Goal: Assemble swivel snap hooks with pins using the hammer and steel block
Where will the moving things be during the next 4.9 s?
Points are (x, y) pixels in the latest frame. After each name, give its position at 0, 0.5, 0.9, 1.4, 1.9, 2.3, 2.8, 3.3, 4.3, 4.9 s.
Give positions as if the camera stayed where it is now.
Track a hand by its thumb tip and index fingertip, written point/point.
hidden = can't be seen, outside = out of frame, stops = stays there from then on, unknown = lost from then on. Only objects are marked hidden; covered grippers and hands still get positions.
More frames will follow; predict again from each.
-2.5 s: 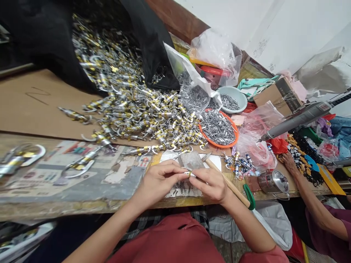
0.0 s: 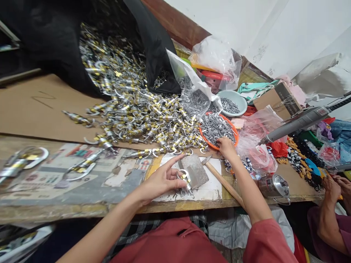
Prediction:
wooden-handled hammer: (223, 181) (223, 181) (223, 181) (223, 181) (224, 182) (224, 183) (225, 184) (225, 200) (221, 172) (217, 169)
silver and gold snap hook: (186, 180) (186, 181) (187, 182) (187, 181) (187, 183) (186, 181) (186, 181) (186, 181) (20, 161) (10, 163)
left hand: (190, 182)/(184, 155) (189, 182)/(185, 155) (190, 183)/(192, 163) (190, 182)/(193, 166) (190, 183)/(189, 157) (190, 182)/(189, 157) (190, 183)/(189, 158) (190, 183)/(189, 158) (66, 150)/(21, 139) (67, 151)/(61, 146)
right hand: (220, 143)/(215, 142) (220, 143)/(218, 145) (197, 169)/(193, 167) (190, 165)/(184, 162) (189, 177)/(186, 178) (187, 175)/(184, 174) (214, 171)/(214, 163) (219, 189)/(213, 173) (219, 169)/(218, 162) (218, 170)/(217, 163)

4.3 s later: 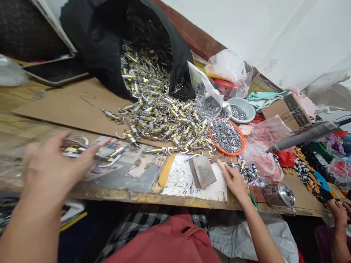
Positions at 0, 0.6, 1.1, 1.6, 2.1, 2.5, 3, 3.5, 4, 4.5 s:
wooden-handled hammer: (228, 174) (226, 174) (232, 180) stops
silver and gold snap hook: (74, 148) (68, 149) (62, 150) (62, 150) hidden hidden hidden hidden hidden hidden
silver and gold snap hook: (131, 138) (131, 138) (134, 144) (199, 174) (201, 174) (196, 169) (196, 168) (197, 168) (197, 171) (199, 173)
left hand: (105, 143)/(74, 131) (103, 143)/(98, 139) (131, 142)/(132, 146) (190, 169)/(194, 173) (197, 173)/(200, 173) (195, 172)/(197, 163) (196, 171)/(200, 166) (197, 171)/(201, 165) (197, 172)/(200, 172) (195, 167)/(196, 171)
right hand: (225, 173)/(224, 165) (223, 173)/(223, 166) (228, 146)/(228, 142) (227, 137)/(227, 138) (225, 140)/(225, 144) (203, 167)/(198, 168) (201, 168)/(198, 174) (203, 166)/(202, 172) (203, 166)/(200, 173) (207, 182)/(198, 178)

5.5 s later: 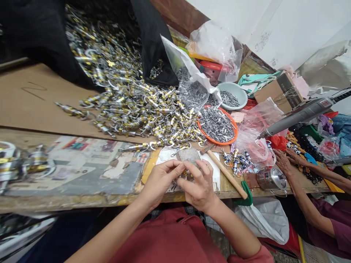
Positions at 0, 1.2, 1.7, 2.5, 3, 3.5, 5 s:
wooden-handled hammer: (226, 172) (226, 172) (226, 172) (226, 172) (226, 172) (226, 172) (219, 185)
left hand: (188, 165)/(186, 169) (185, 170)/(184, 174) (187, 172)/(182, 153) (185, 172)/(182, 149) stops
right hand: (187, 182)/(177, 184) (193, 181)/(184, 181) (202, 160)/(195, 160) (201, 152)/(200, 151) (183, 169)/(181, 169) (184, 168)/(179, 169) (214, 184)/(204, 171)

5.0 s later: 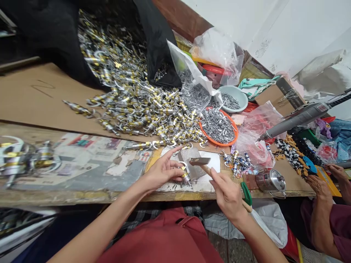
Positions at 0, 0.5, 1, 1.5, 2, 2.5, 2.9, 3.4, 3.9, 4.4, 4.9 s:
wooden-handled hammer: (220, 182) (222, 174) (228, 181) stops
left hand: (186, 171)/(182, 148) (187, 170)/(183, 171) (188, 172)/(189, 173) (188, 172)/(190, 173) (188, 172)/(190, 163) (189, 173)/(191, 171) (188, 172)/(190, 176) (186, 172)/(188, 176) (187, 173)/(183, 152) stops
right hand: (214, 184)/(205, 170) (217, 164)/(214, 160) (217, 152)/(210, 150) (216, 152)/(211, 150) (196, 168)/(192, 168) (196, 180)/(189, 174) (199, 185)/(190, 181) (196, 181)/(188, 180) (209, 156)/(204, 155) (215, 152)/(209, 150) (198, 166)/(193, 169)

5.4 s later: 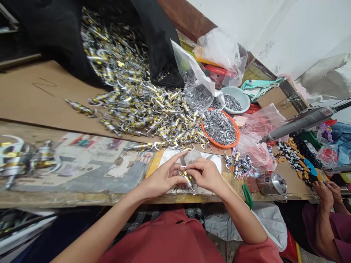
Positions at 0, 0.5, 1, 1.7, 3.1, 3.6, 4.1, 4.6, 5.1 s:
wooden-handled hammer: (231, 186) (231, 186) (223, 180) (225, 191) (233, 193) stops
left hand: (189, 179)/(188, 153) (189, 179)/(188, 152) (188, 179)/(187, 153) (189, 178)/(187, 153) (190, 176)/(195, 164) (189, 175)/(191, 176) (188, 174)/(190, 175) (190, 177)/(187, 156) (188, 177)/(187, 154)
right hand: (189, 171)/(184, 172) (188, 171)/(182, 171) (215, 174)/(216, 167) (218, 189)/(208, 176) (195, 175)/(192, 175) (198, 186)/(194, 178) (201, 183)/(189, 180) (220, 153)/(215, 154) (214, 157)/(208, 155)

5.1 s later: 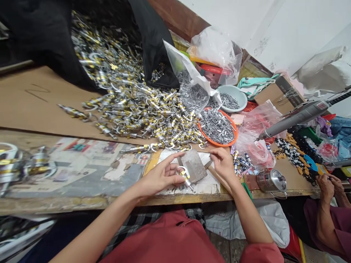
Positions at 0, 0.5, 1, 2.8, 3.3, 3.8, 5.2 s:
wooden-handled hammer: (221, 180) (221, 180) (221, 180) (218, 170) (222, 184) stops
silver and gold snap hook: (186, 178) (185, 178) (182, 172) (49, 151) (6, 154) (6, 154) hidden
silver and gold snap hook: (139, 148) (139, 148) (139, 148) (139, 148) (139, 148) hidden (187, 172)
left hand: (185, 178)/(185, 154) (186, 178)/(186, 155) (185, 178)/(186, 155) (69, 146)/(32, 136) (125, 146)/(123, 137) (134, 151)/(143, 139) (185, 176)/(183, 155)
right hand: (211, 156)/(206, 155) (195, 172)/(186, 175) (183, 183)/(186, 186) (211, 165)/(209, 157) unknown

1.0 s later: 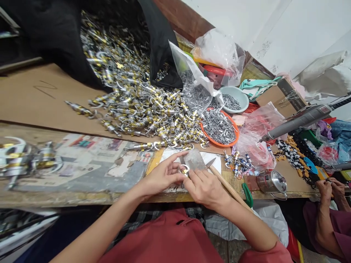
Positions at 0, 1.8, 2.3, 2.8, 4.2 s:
wooden-handled hammer: (229, 188) (219, 170) (225, 183) stops
silver and gold snap hook: (185, 171) (58, 145) (19, 147) (19, 147) hidden
silver and gold snap hook: (143, 147) (143, 147) (143, 147) hidden (191, 171)
left hand: (188, 176)/(188, 154) (78, 142)/(43, 131) (130, 143)/(128, 134) (138, 149)/(147, 137) (188, 175)/(185, 154)
right hand: (185, 181)/(188, 184) (213, 164)/(211, 157) unknown

